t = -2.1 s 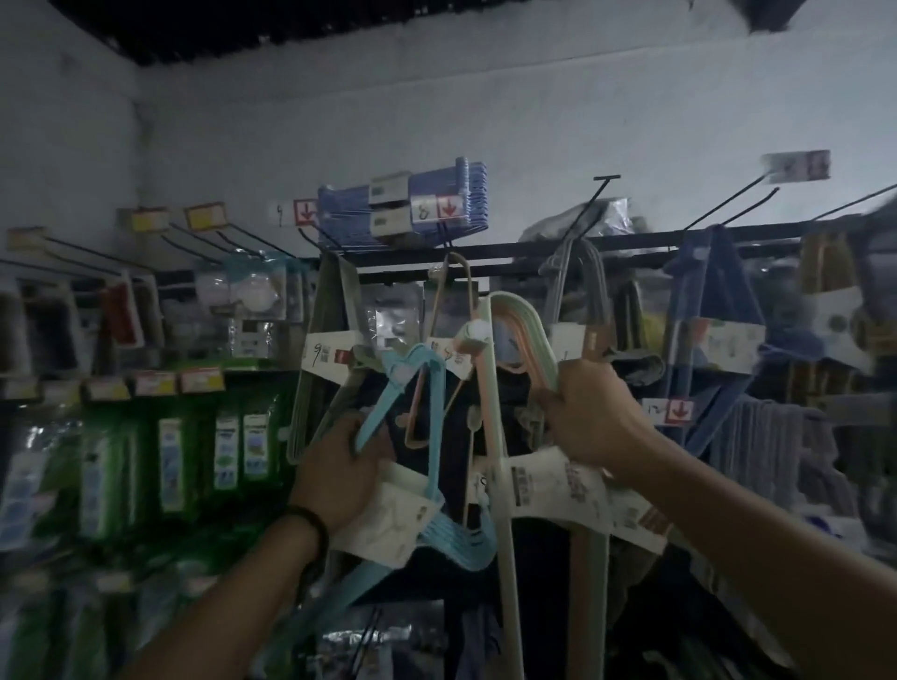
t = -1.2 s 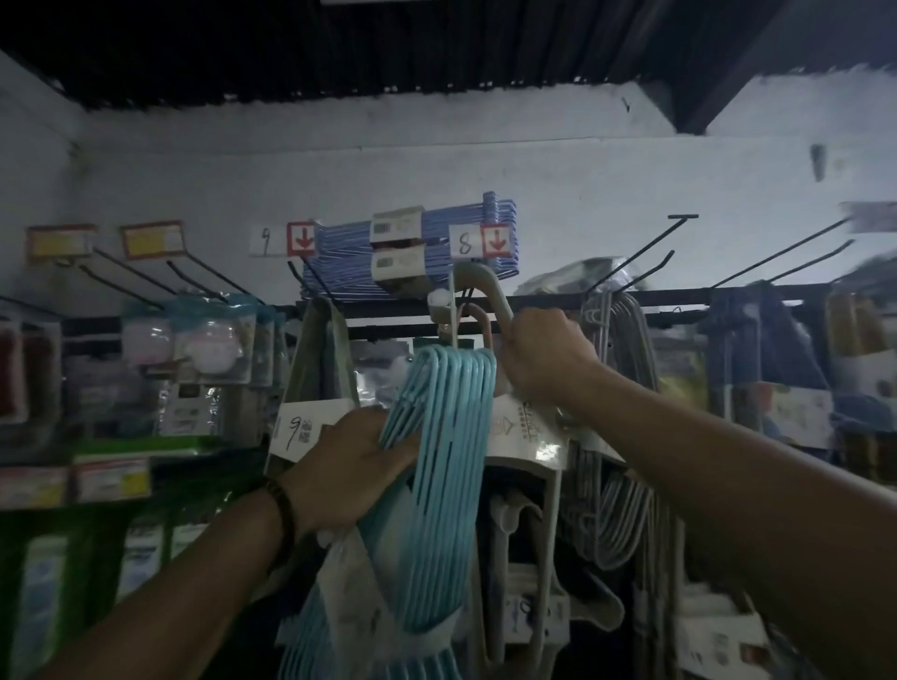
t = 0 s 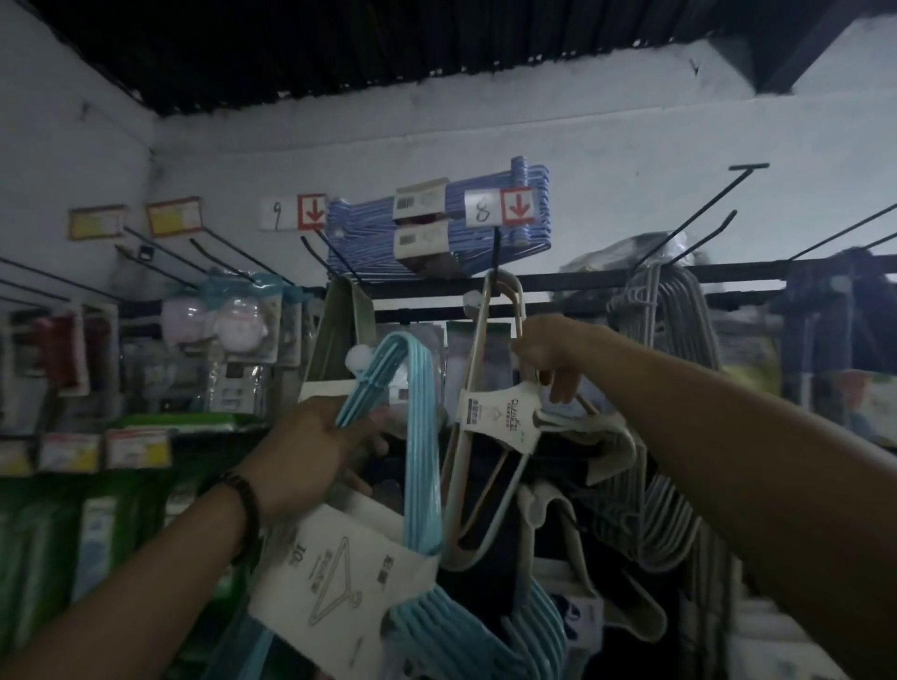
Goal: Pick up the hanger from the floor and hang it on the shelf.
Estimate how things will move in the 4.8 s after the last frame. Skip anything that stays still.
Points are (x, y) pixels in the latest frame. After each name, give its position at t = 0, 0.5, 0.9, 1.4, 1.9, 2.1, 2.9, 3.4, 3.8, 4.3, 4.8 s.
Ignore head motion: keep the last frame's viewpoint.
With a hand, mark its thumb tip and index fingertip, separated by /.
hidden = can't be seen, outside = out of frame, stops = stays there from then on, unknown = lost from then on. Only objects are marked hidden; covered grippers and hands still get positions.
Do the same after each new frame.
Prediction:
pastel multicolor hanger bundle: (502, 416) (494, 416) (494, 416) (494, 416) (494, 416) (497, 417) (509, 409) (520, 416) (501, 451) hidden hidden
turquoise hanger bundle: (350, 582) outside outside outside outside (374, 676) (374, 676) (374, 676) (374, 676) hidden hidden
left hand: (378, 409)/(389, 426) (280, 492)/(293, 522) (286, 588)/(282, 566) (321, 587)/(336, 556) (364, 600)/(358, 600) (493, 519)/(480, 523) (508, 505)/(531, 424) (515, 516)/(525, 439) outside unknown
right hand: (531, 363)/(546, 370) (358, 459)/(385, 481) (337, 656)/(360, 572) (377, 620)/(392, 561) (403, 553)/(418, 556) (518, 476)/(523, 476) (623, 433)/(623, 442) (632, 448)/(633, 431) outside unknown

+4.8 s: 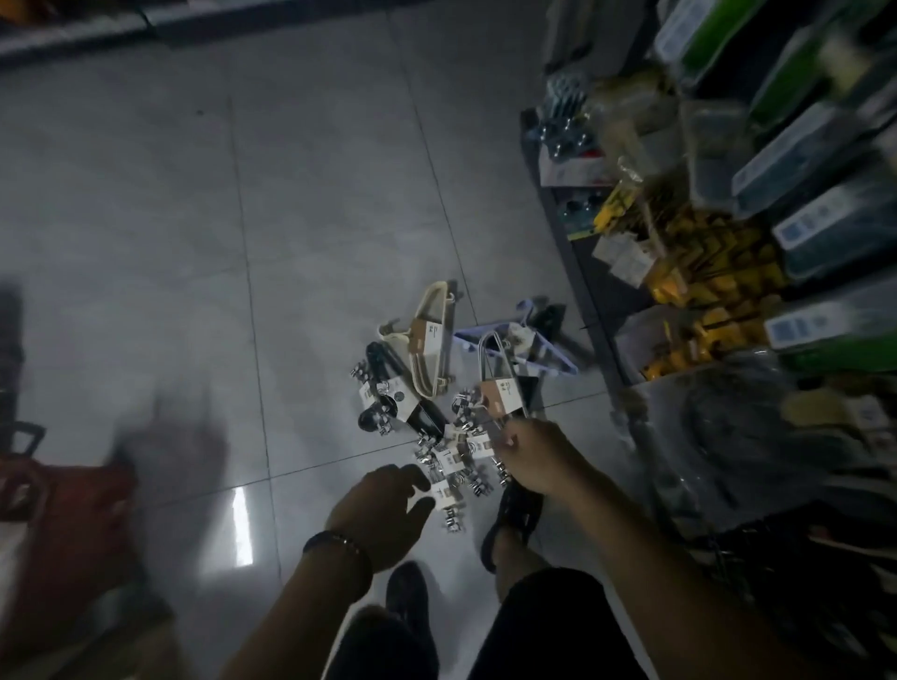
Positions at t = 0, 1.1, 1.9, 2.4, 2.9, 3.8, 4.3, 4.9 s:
gray hanger bundle with brown label: (500, 395) (492, 402) (433, 319) (429, 334) (421, 321) (599, 143) hidden hidden
cream hanger bundle with brown label: (426, 339) (426, 339) (426, 339) (424, 347) (417, 328) (593, 67) hidden hidden
left hand: (431, 494)/(431, 484) (466, 420)/(461, 410) (415, 333)/(418, 339) (429, 354)/(420, 359) (418, 343)/(421, 344) (545, 104)/(571, 6) unknown
right hand: (494, 440)/(498, 444) (493, 399)/(509, 403) (442, 312)/(433, 328) (430, 336)/(443, 344) (419, 324)/(421, 336) (646, 128)/(655, 30) unknown

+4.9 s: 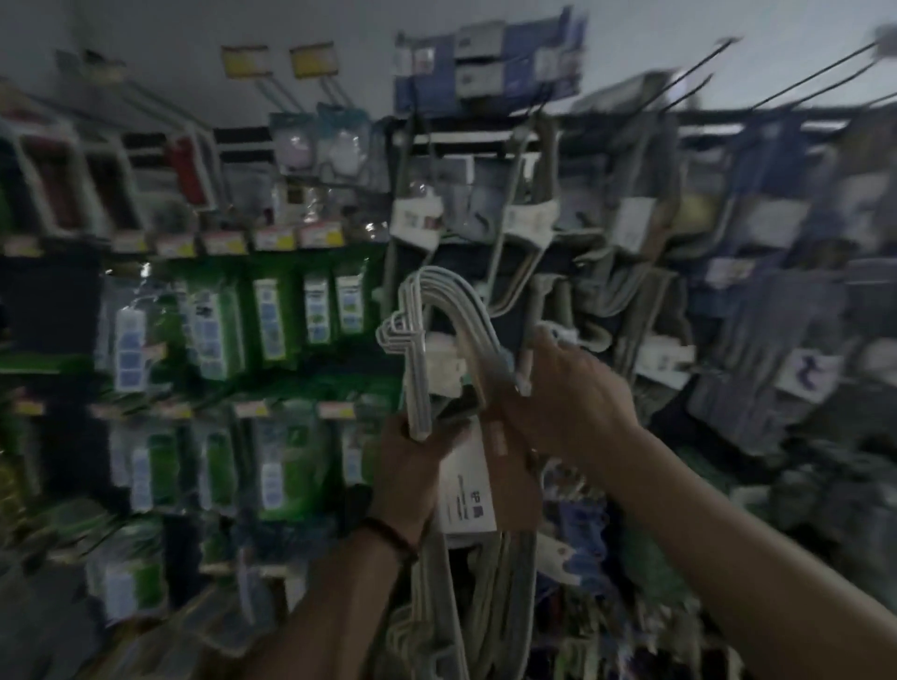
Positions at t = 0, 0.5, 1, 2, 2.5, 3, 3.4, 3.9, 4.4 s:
gray hanger bundle with brown label: (479, 480) (808, 408) (879, 291) (707, 191) (692, 199) (653, 210) (768, 148) stops
cream hanger bundle with brown label: (488, 491) (733, 404) (649, 322) (646, 248) (653, 251) (644, 252) (678, 228) (693, 205) (666, 227)
left hand: (477, 424)/(448, 431) (722, 281)/(706, 317) (673, 219)/(670, 247) (677, 156)/(670, 168) (674, 168)/(674, 184) (655, 164)/(656, 175) (678, 133)/(679, 149) (687, 107)/(666, 142) (657, 147)/(647, 153)
right hand: (495, 369)/(531, 358) (749, 287)/(759, 302) (827, 186)/(847, 210) (708, 124)/(710, 128) (697, 138)/(702, 155) (670, 188)/(670, 191) (767, 62)/(738, 110) (722, 123)/(733, 125) (694, 156)/(691, 168)

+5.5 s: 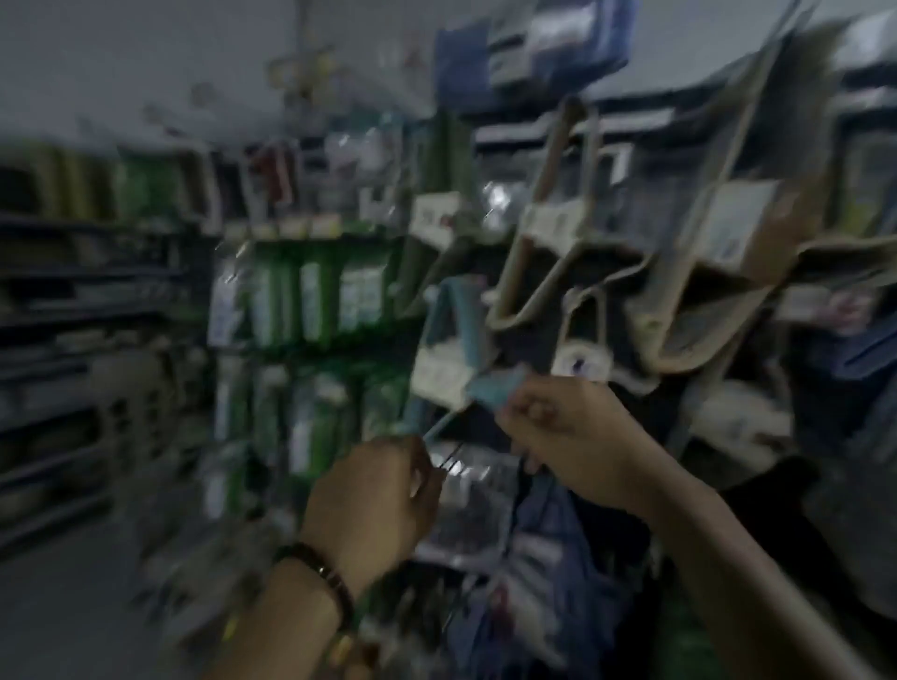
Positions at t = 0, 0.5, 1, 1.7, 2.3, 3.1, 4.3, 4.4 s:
left hand: (440, 473)/(419, 480) outside outside outside outside outside outside outside
right hand: (498, 414)/(513, 437) outside outside outside outside outside outside outside

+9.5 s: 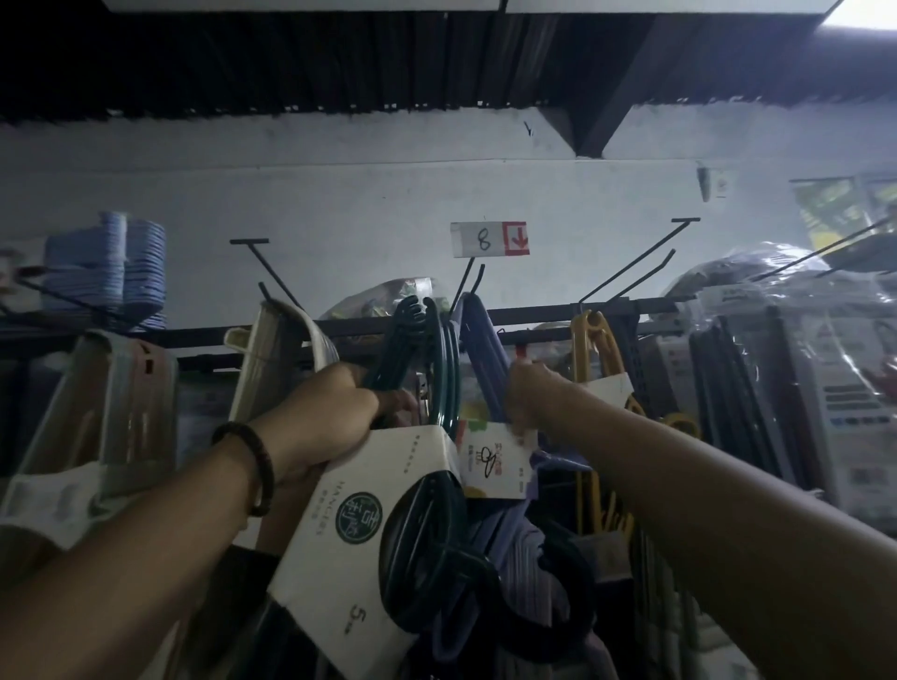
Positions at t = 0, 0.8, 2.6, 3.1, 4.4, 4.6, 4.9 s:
lavender hanger bundle with colorful label: (492, 460) (478, 447) (478, 447) (478, 447) hidden hidden hidden
dark green hanger bundle: (371, 533) (728, 490) (641, 434) (694, 432) hidden hidden hidden
left hand: (417, 391)/(413, 407) (682, 338)/(671, 370) (647, 433)/(610, 373) (683, 419)/(638, 402) unknown
right hand: (511, 410)/(520, 387) (670, 335)/(720, 348) (642, 365)/(632, 351) (693, 348)/(721, 372) unknown

